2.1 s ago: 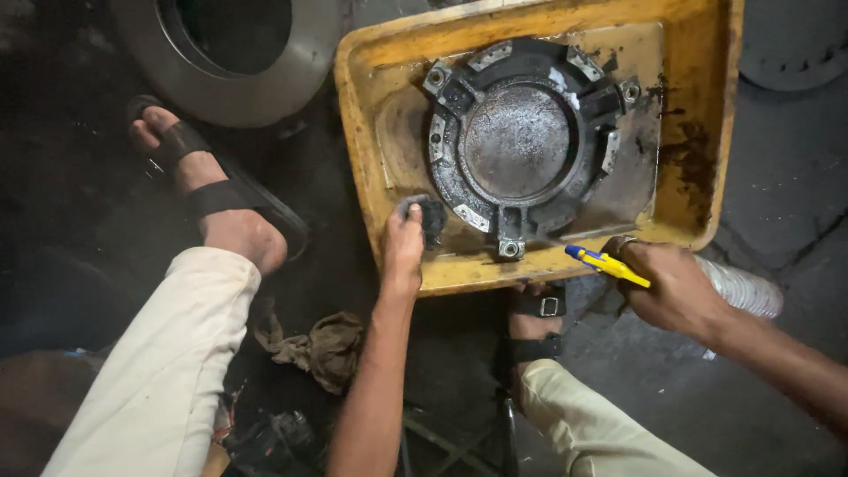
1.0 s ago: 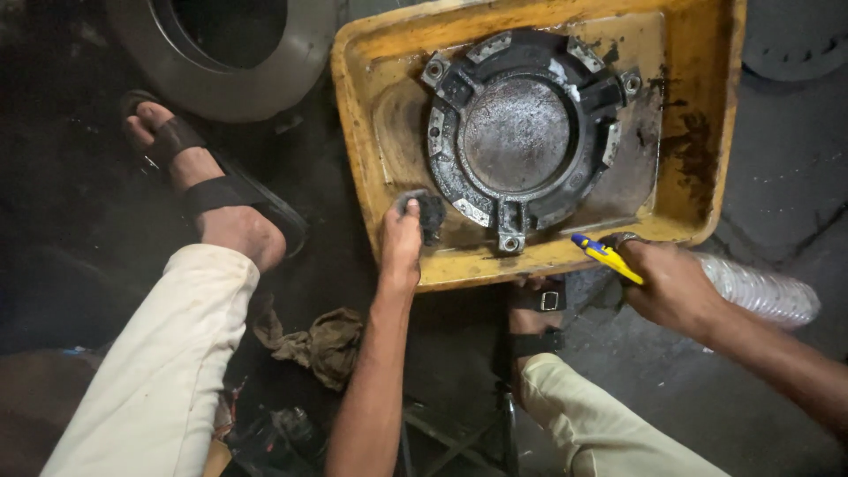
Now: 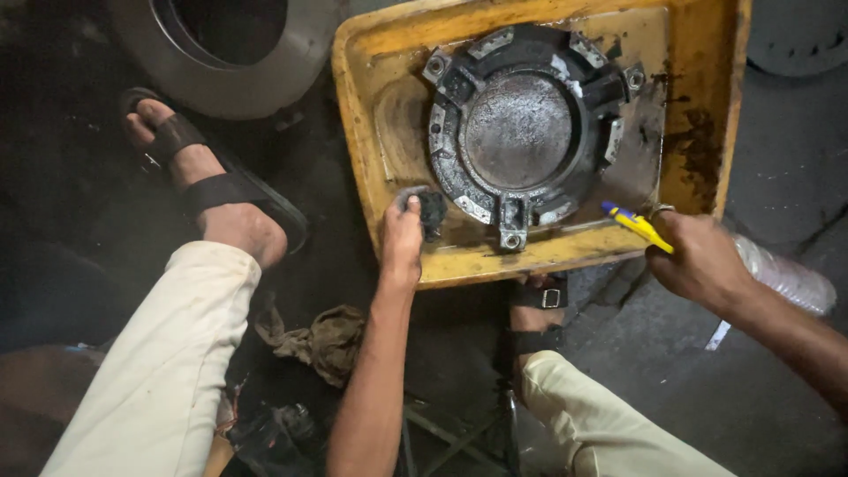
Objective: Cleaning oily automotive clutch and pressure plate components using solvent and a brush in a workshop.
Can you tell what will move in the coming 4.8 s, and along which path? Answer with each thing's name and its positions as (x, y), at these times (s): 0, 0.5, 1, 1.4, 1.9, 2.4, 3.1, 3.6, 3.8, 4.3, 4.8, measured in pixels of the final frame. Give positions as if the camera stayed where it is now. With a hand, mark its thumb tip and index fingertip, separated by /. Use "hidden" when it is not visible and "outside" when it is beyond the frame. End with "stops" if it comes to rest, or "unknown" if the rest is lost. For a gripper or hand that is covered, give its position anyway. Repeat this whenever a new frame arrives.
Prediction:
clear spray bottle with yellow and blue trigger: (745, 262) (762, 251) (750, 247) (754, 252) (745, 243) (749, 232) (745, 224) (740, 208) (746, 205) (738, 188) (736, 179)
right hand: (650, 255)/(656, 239) (680, 227)/(689, 211) (709, 210)/(710, 183) (708, 203)/(712, 184) (703, 194)/(710, 181) (705, 173)/(714, 154) (702, 167)/(706, 139) (690, 153)/(703, 132) (707, 147)/(709, 129) (681, 126)/(693, 102) (678, 123)/(683, 98)

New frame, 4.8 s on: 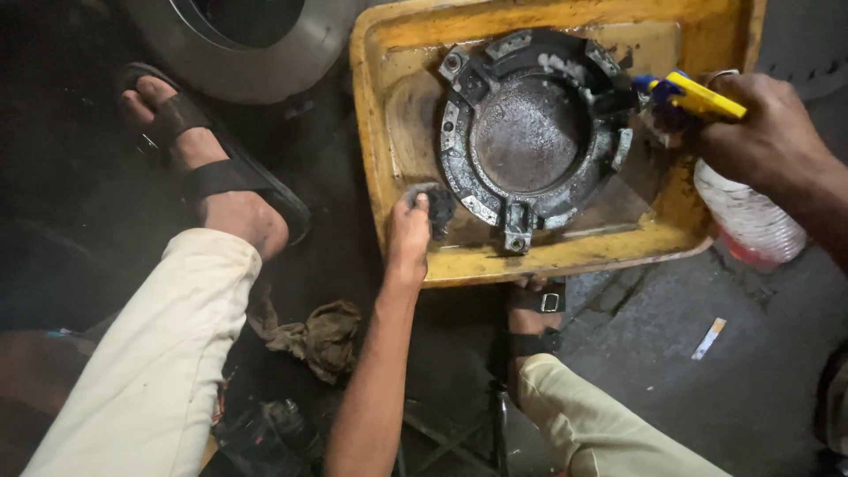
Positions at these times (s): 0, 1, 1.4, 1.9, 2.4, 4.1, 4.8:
clear spray bottle with yellow and blue trigger: (738, 191) (729, 178) (727, 179) (736, 182) (750, 180) (565, 4) (512, 269)
left hand: (426, 192)/(438, 186) (440, 190)/(452, 184) (444, 190)/(458, 182) (446, 190)/(460, 183) (443, 186)/(460, 180) (541, 137)/outside (511, 319)/(494, 271)
right hand: (687, 133)/(692, 110) (669, 123)/(671, 96) (668, 116)/(671, 93) (664, 113)/(675, 94) (685, 110)/(700, 94) outside (545, 146)/(527, 160)

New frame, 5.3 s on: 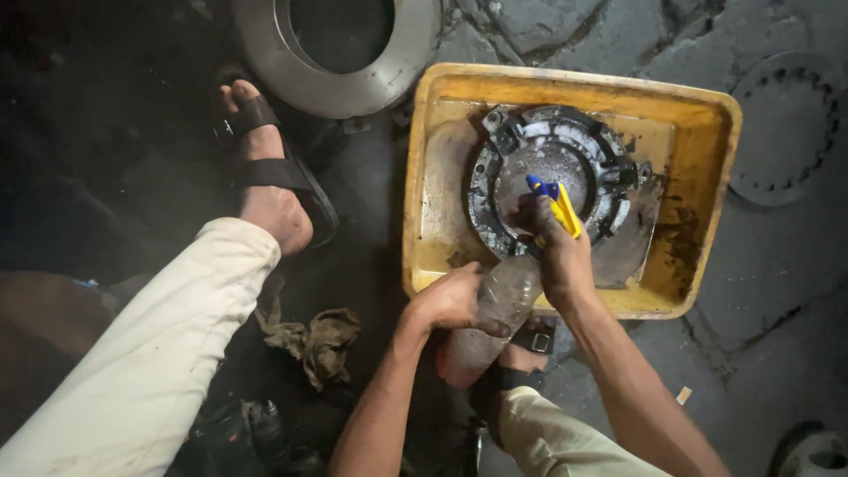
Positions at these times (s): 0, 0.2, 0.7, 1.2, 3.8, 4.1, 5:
clear spray bottle with yellow and blue trigger: (504, 302) (503, 303) (502, 303) (507, 300) (222, 10) stops
small cleaning brush: hidden hidden hidden hidden (525, 171) (521, 163) (545, 162)
right hand: (543, 200)/(527, 201) (549, 202)/(540, 206) (552, 204)/(538, 208) (540, 227)/(533, 208) (511, 200)/(528, 186) (520, 200)/(526, 187) (535, 195)/(545, 177)

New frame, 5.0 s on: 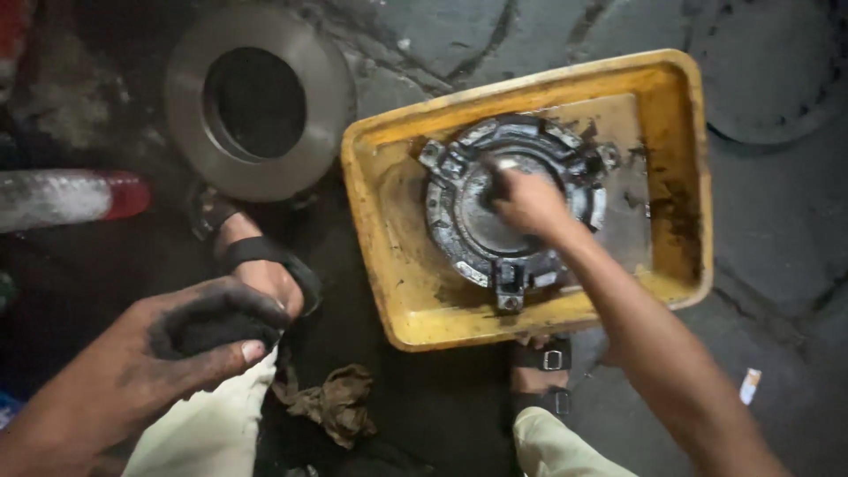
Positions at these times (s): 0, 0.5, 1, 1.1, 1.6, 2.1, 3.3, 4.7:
small cleaning brush: (501, 168) (534, 158) (541, 156) (508, 150) (506, 163) (482, 178) (489, 187) (489, 234)
left hand: (262, 352)/(266, 324) (259, 362)/(268, 331) (246, 364)/(255, 335) (248, 365)/(251, 333) (237, 373)/(247, 342) (217, 377)/(227, 342) (211, 385)/(227, 348) (216, 392)/(229, 359)
right hand: (501, 202)/(508, 181) (515, 194)/(526, 181) (513, 195)/(527, 183) (492, 190)/(500, 184) (492, 200)/(508, 192) (490, 213)/(493, 200) (505, 209)/(494, 190) (521, 249)/(498, 234)

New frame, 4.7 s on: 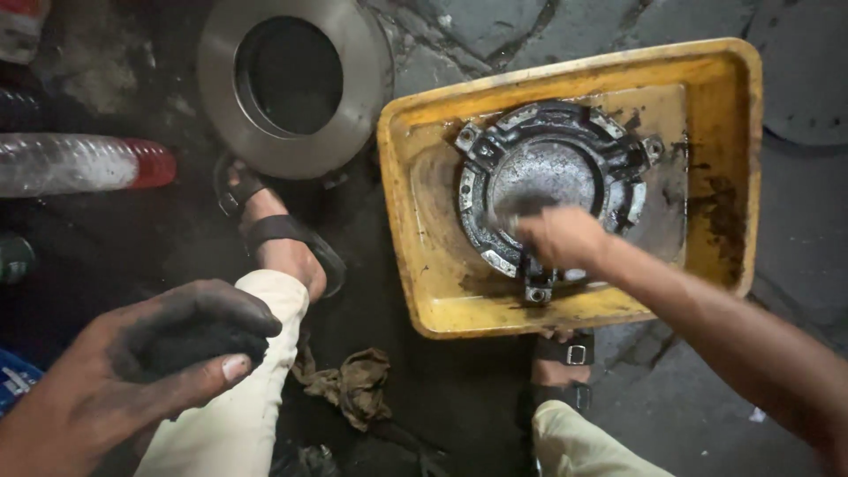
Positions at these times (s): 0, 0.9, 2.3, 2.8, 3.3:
small cleaning brush: (511, 223) (528, 251) (549, 285) (548, 284) (543, 276)
left hand: (240, 364)/(252, 332) (256, 358)/(258, 328) (127, 332)/(158, 293) unknown
right hand: (544, 241)/(520, 224) (554, 278)/(554, 267) (552, 316)/(548, 303) (546, 320)/(536, 283) (548, 313)/(551, 284)

